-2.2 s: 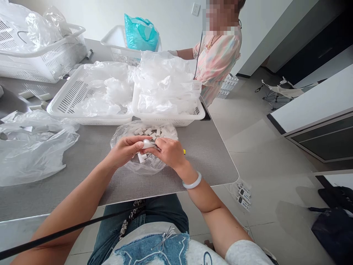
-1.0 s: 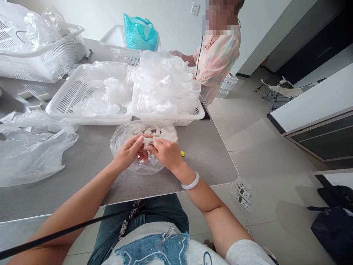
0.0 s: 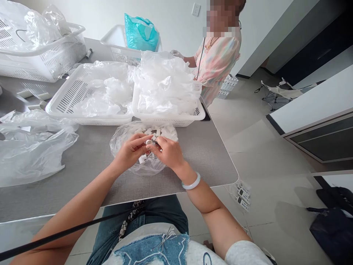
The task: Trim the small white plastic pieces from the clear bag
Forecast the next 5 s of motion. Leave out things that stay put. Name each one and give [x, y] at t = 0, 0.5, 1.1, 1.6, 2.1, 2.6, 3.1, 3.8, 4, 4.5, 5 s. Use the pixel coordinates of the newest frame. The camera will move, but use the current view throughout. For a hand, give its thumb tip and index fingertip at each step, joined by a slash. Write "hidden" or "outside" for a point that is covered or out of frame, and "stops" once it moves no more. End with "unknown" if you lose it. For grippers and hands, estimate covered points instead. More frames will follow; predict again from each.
yellow-handled knife: [168, 149] [167, 149] [170, 147] [171, 147] [188, 155] [187, 159] stops
small white plastic fitting: [149, 143] [149, 142] [148, 142] [145, 143] [139, 140] [139, 140] [141, 135] [144, 137] [143, 137] hidden hidden
thin translucent plastic bag: [105, 103] [105, 103] [105, 103] [105, 103] [105, 103] [105, 103] [105, 103] [105, 103] [101, 101] [95, 105] [101, 110]
left hand: [152, 146]/[155, 139] [150, 143]/[155, 139] [148, 138]/[154, 144] [146, 137]/[152, 146] [136, 136]/[142, 139] [135, 137]/[137, 137] [142, 137]/[142, 139] [100, 117]/[98, 118] [91, 108]/[90, 109] [99, 86]/[92, 93] [81, 64]/[88, 63]
right hand: [145, 146]/[156, 149] [145, 145]/[155, 149] [145, 144]/[154, 147] [150, 142]/[159, 148] [172, 148]/[171, 144] [140, 128]/[137, 138] [138, 137]/[136, 131] [140, 139]/[138, 133] [139, 139]/[138, 132] [93, 125]/[90, 119] [125, 114]/[123, 110]

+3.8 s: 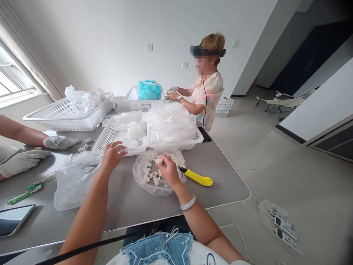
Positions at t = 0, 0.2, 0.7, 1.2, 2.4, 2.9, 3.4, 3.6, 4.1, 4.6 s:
thin translucent plastic bag: [128, 138] [128, 139] [127, 143] [129, 146] [140, 154] [166, 126] [166, 128] [165, 124] [170, 123] [170, 123]
left hand: [128, 150]/[126, 151] [123, 145]/[122, 146] [131, 132]/[128, 137] [126, 124]/[128, 122] [127, 147]/[127, 139] [164, 112]/[165, 109] unknown
right hand: [156, 163]/[154, 158] [155, 163]/[154, 158] [127, 156]/[125, 152] [145, 146]/[143, 143] [152, 150]/[157, 150] [170, 109]/[169, 106] [172, 124]/[169, 118] [169, 124]/[165, 117] [162, 172]/[161, 170] [165, 168]/[161, 170]

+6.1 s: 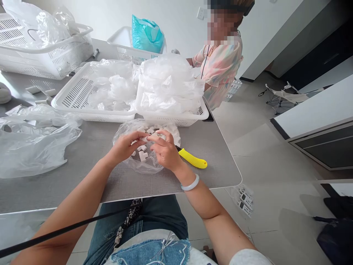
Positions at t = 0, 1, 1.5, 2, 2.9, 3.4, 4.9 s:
left hand: [145, 141]/[149, 138] [142, 131]/[141, 130] [147, 137]/[144, 135] [146, 137]/[144, 134] [149, 143]/[153, 143] [145, 141]/[151, 134] [147, 141]/[148, 139]
right hand: [154, 147]/[147, 154] [155, 148]/[147, 156] [147, 154]/[143, 162] [157, 139]/[151, 140] [156, 145]/[151, 149] [158, 143]/[147, 142] [152, 148]/[146, 150]

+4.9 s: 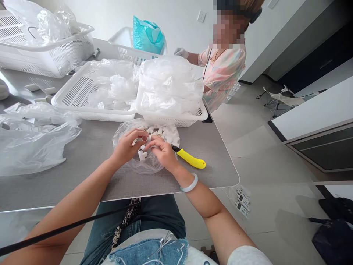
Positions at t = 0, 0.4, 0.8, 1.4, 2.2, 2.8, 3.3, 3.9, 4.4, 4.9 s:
yellow-handled knife: [189, 158] [189, 158] [189, 158] [189, 158] [189, 158] [189, 158] [189, 158] [186, 145] [165, 143] [165, 144]
small white plastic fitting: [149, 139] [149, 139] [149, 141] [148, 143] [149, 141] [151, 137] [134, 141] [133, 141] [142, 134] [147, 136]
right hand: [151, 147]/[145, 150] [154, 139]/[151, 138] [150, 140]/[149, 141] [149, 140]/[149, 146] [148, 144]/[149, 140] [151, 146]/[143, 145] [168, 137]/[162, 136] [175, 140]/[167, 131] [156, 139]/[147, 133] [150, 139]/[152, 144]

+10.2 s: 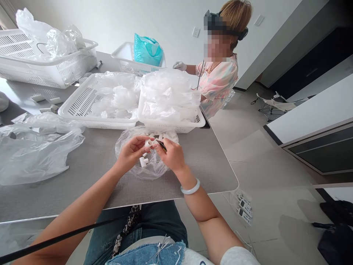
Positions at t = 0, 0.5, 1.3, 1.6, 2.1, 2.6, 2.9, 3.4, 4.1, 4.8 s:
right hand: [152, 144]/[160, 150] [147, 149]/[155, 151] [147, 151]/[158, 152] [146, 151]/[158, 153] [145, 153]/[157, 155] [147, 151]/[157, 155] [150, 148]/[157, 155] [147, 149]/[157, 154] [149, 146]/[157, 154] [148, 147]/[158, 154]

